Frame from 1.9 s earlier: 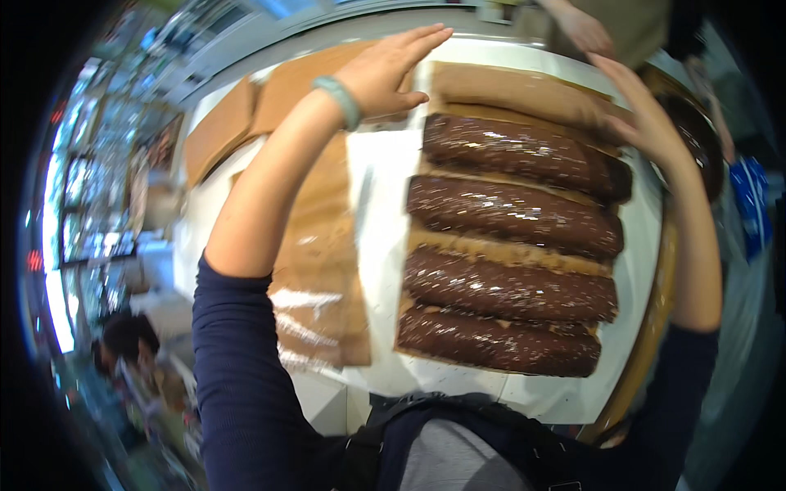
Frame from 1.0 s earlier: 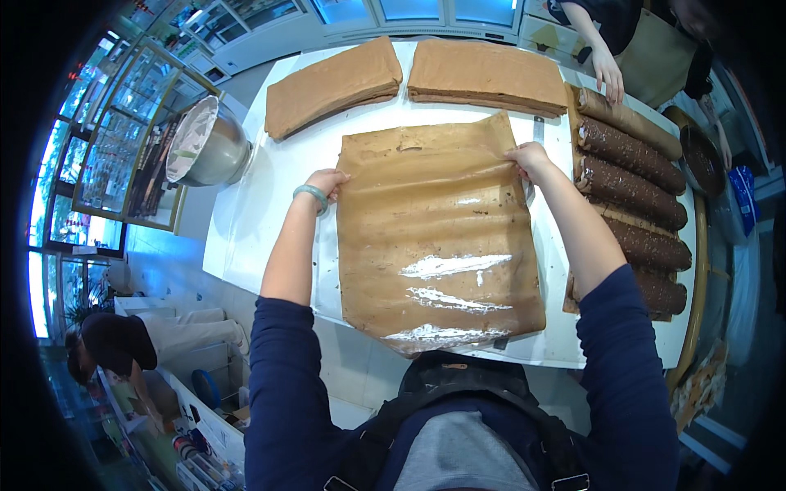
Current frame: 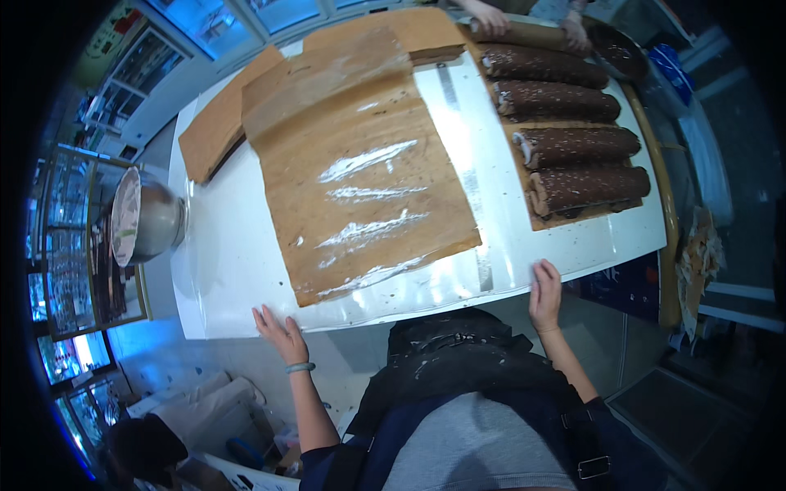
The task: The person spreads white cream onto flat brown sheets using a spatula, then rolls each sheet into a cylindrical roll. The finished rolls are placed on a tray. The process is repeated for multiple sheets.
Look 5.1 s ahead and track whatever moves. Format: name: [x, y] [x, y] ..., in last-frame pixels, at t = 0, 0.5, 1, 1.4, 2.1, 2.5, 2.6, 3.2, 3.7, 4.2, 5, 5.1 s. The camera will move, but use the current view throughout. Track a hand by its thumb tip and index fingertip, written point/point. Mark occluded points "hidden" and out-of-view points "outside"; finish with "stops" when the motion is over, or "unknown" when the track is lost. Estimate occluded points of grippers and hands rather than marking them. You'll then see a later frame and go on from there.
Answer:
green-handled spatula: hidden hidden hidden [122, 239] [150, 188] [144, 190] [142, 193] [142, 192] [137, 187] [177, 224] [446, 170] [443, 169]
left hand: [281, 316]/[257, 304] [266, 288]/[241, 287] [300, 296]/[268, 291] [189, 295]/[173, 290] [143, 223]/[138, 222] [137, 230]/[136, 225] [135, 231]/[137, 226] [134, 230]/[138, 226] [131, 232]/[138, 230] [135, 244]/[138, 238] [388, 119]/[406, 91] [413, 117]/[434, 93]
right hand: [533, 280]/[533, 261] [513, 273]/[518, 254] [463, 269]/[460, 246] [136, 235]/[117, 225] [148, 176]/[145, 168] [148, 171]/[145, 167] [149, 172]/[146, 167] [153, 162]/[147, 157] [157, 171]/[168, 173] [198, 227]/[212, 240] [455, 203]/[463, 206] [455, 199]/[463, 203]

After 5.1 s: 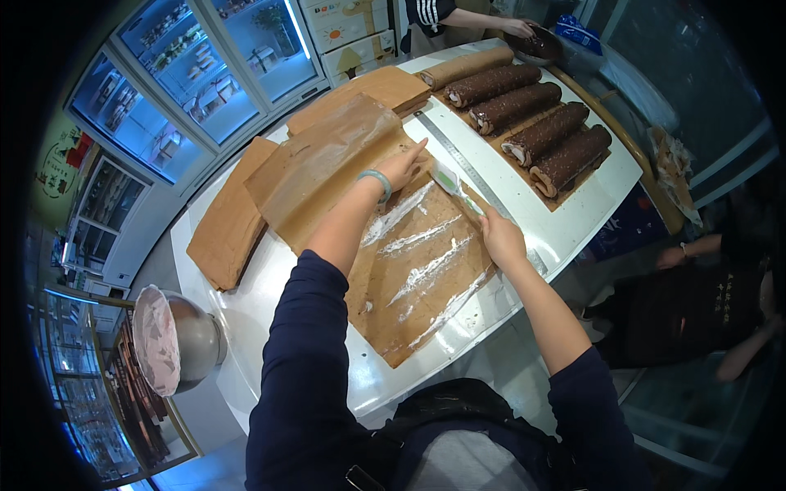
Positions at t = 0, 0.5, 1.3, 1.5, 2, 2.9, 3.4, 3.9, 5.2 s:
green-handled spatula: [462, 196] [427, 227] [438, 261] [374, 301] [479, 259] [397, 320] [495, 297] [376, 373] [162, 305]
left hand: [416, 165]/[424, 138] [424, 162]/[429, 145] [424, 164]/[435, 148] [424, 165]/[436, 148] [452, 212]/[470, 200] [449, 229]/[469, 201] [477, 259]/[499, 234] [482, 259]/[503, 231] [229, 381]/[212, 377]
right hand: [482, 216]/[488, 218] [450, 250]/[457, 252] [456, 287]/[463, 293] [408, 319]/[413, 324] [500, 289]/[505, 293] [427, 346]/[433, 348] [513, 330]/[515, 333] [413, 392]/[413, 399] [173, 299]/[167, 292]

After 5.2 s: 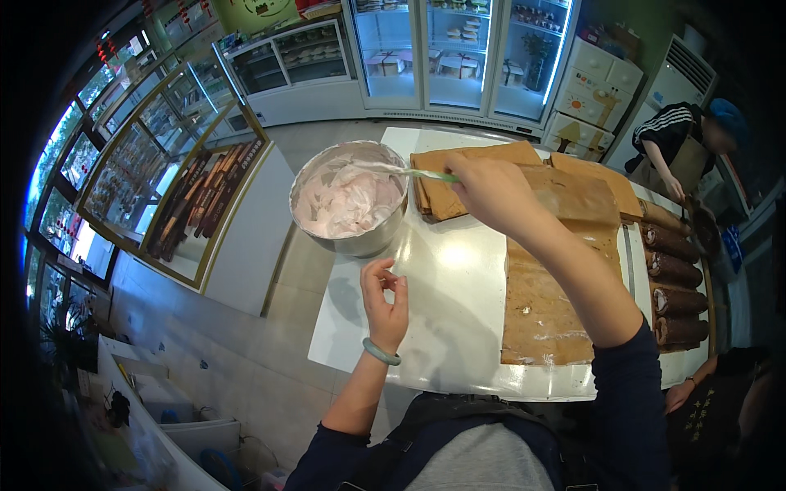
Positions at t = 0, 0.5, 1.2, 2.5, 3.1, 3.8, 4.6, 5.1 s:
green-handled spatula: [411, 172] [378, 201] [378, 201] [378, 201] [378, 201] [378, 201] [359, 182] [349, 180]
flat brown sponge cake sheet: [461, 172] [461, 172] [471, 184] [588, 228] [565, 323] [561, 317] stops
left hand: [400, 279]/[390, 262] [448, 266]/[442, 243] [432, 186]/[415, 171] [521, 190]/[512, 173] [522, 304]/[508, 286] [451, 297]/[447, 287] [309, 229]/[300, 213] [312, 231]/[303, 216]
right hand: [455, 183]/[451, 173] [470, 128]/[467, 121] [519, 154]/[527, 153] [665, 196]/[664, 183] [617, 311]/[627, 295] [566, 291]/[567, 258] [389, 162]/[397, 156] [386, 166]/[396, 168]

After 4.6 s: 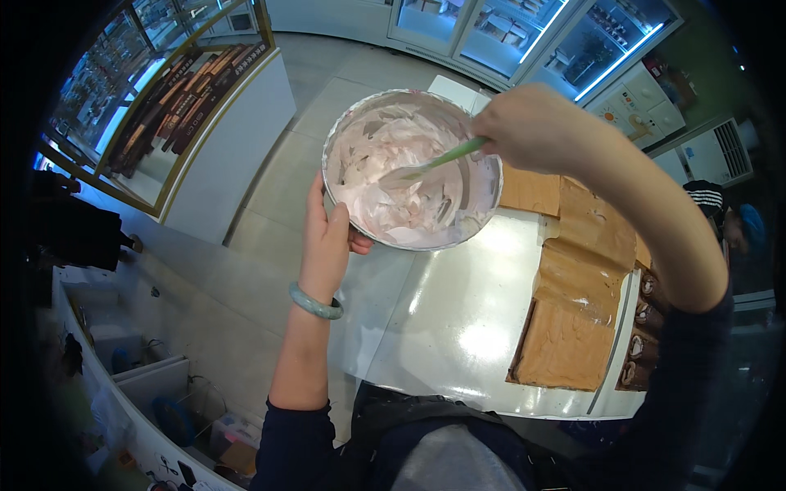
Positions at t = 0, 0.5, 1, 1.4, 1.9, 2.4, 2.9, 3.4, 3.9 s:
steel mixing bowl of cream: [413, 171] [415, 172] [413, 171] [408, 169] [408, 169] [408, 169] [413, 170] [411, 169] [398, 164]
green-handled spatula: [436, 162] [427, 157] [424, 209] [493, 221] [573, 352] [583, 257] [413, 144] [418, 176] [605, 345]
left hand: [340, 204]/[325, 170] [348, 210]/[330, 177] [341, 208]/[335, 181] [307, 210]/[314, 188] [327, 267]/[312, 242] [313, 224]/[300, 204] [321, 202]/[327, 186] [314, 198]/[329, 184] [272, 251]/[275, 227]
right hand: [490, 153]/[500, 149] [494, 163]/[498, 167] [464, 204]/[467, 206] [545, 253]/[522, 257] [578, 382]/[584, 368] [605, 300]/[600, 285] [446, 149]/[451, 147] [462, 180]/[451, 178] [607, 365]/[608, 353]

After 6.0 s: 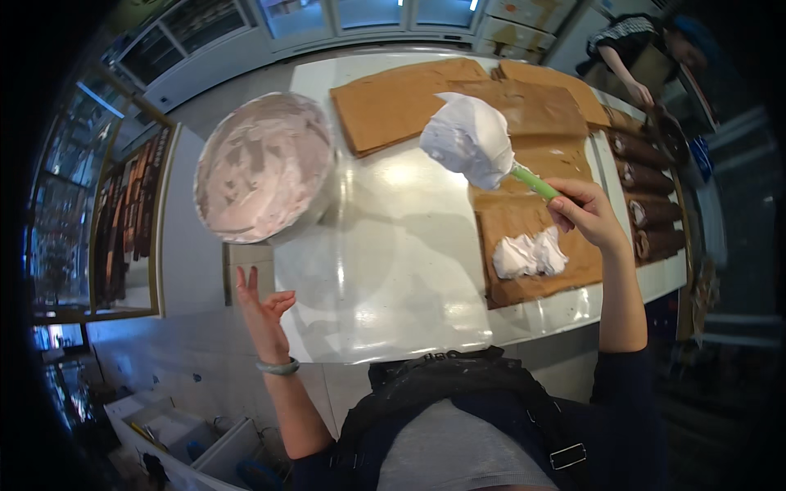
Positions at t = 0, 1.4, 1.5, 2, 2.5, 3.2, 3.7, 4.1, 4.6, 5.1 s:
green-handled spatula: [516, 169] [302, 170] [304, 178] [317, 155] [620, 257] [525, 298] [599, 280] [604, 267] [598, 253] [534, 253]
left hand: [237, 285]/[240, 267] [232, 256]/[245, 235] [232, 256]/[247, 235] [233, 261]/[239, 241] [364, 278]/[350, 254] [471, 312]/[480, 291] [477, 323]/[490, 300] [477, 322]/[491, 300] [484, 324]/[498, 300] [493, 325]/[504, 300]
right hand: [551, 204]/[534, 187] [321, 149]/[324, 147] [327, 154]/[325, 152] [383, 151]/[365, 155] [623, 287]/[628, 274] [547, 323]/[546, 308] [608, 307]/[609, 297] [611, 293]/[602, 290] [619, 272]/[619, 263] [566, 282]/[562, 259]

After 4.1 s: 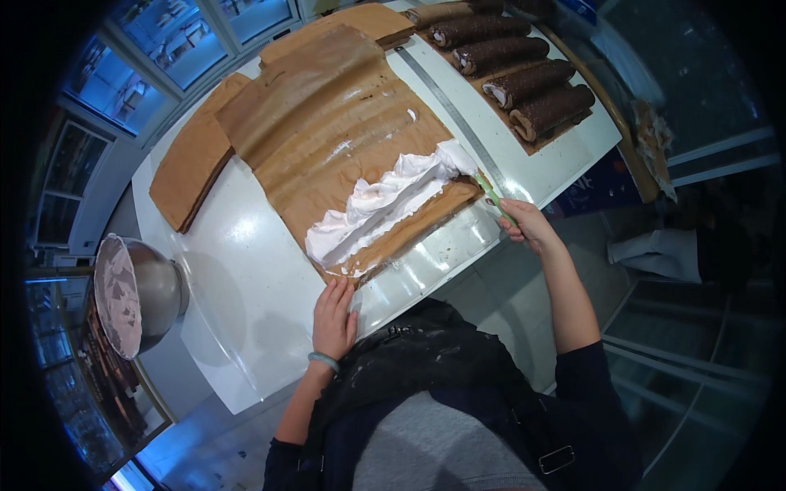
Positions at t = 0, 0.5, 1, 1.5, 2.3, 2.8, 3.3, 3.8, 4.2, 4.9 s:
green-handled spatula: [479, 178] [440, 173] [338, 228] [132, 290] [106, 251] [117, 277] [142, 285] [271, 149] [478, 154] [435, 166]
left hand: [354, 312]/[351, 286] [359, 312]/[355, 283] [365, 310]/[358, 282] [326, 320]/[311, 298] [276, 314]/[255, 300] [184, 326]/[173, 342] [189, 323]/[168, 336] [237, 328]/[205, 324] [272, 307]/[241, 288] [283, 303]/[254, 284]
right hand: [503, 202]/[493, 204] [481, 179]/[477, 168] [390, 238]/[374, 214] [160, 281]/[168, 288] [115, 223]/[108, 218] [110, 253]/[113, 246] [133, 257]/[137, 249] [326, 173]/[313, 166] [510, 187]/[508, 171] [474, 177]/[471, 174]

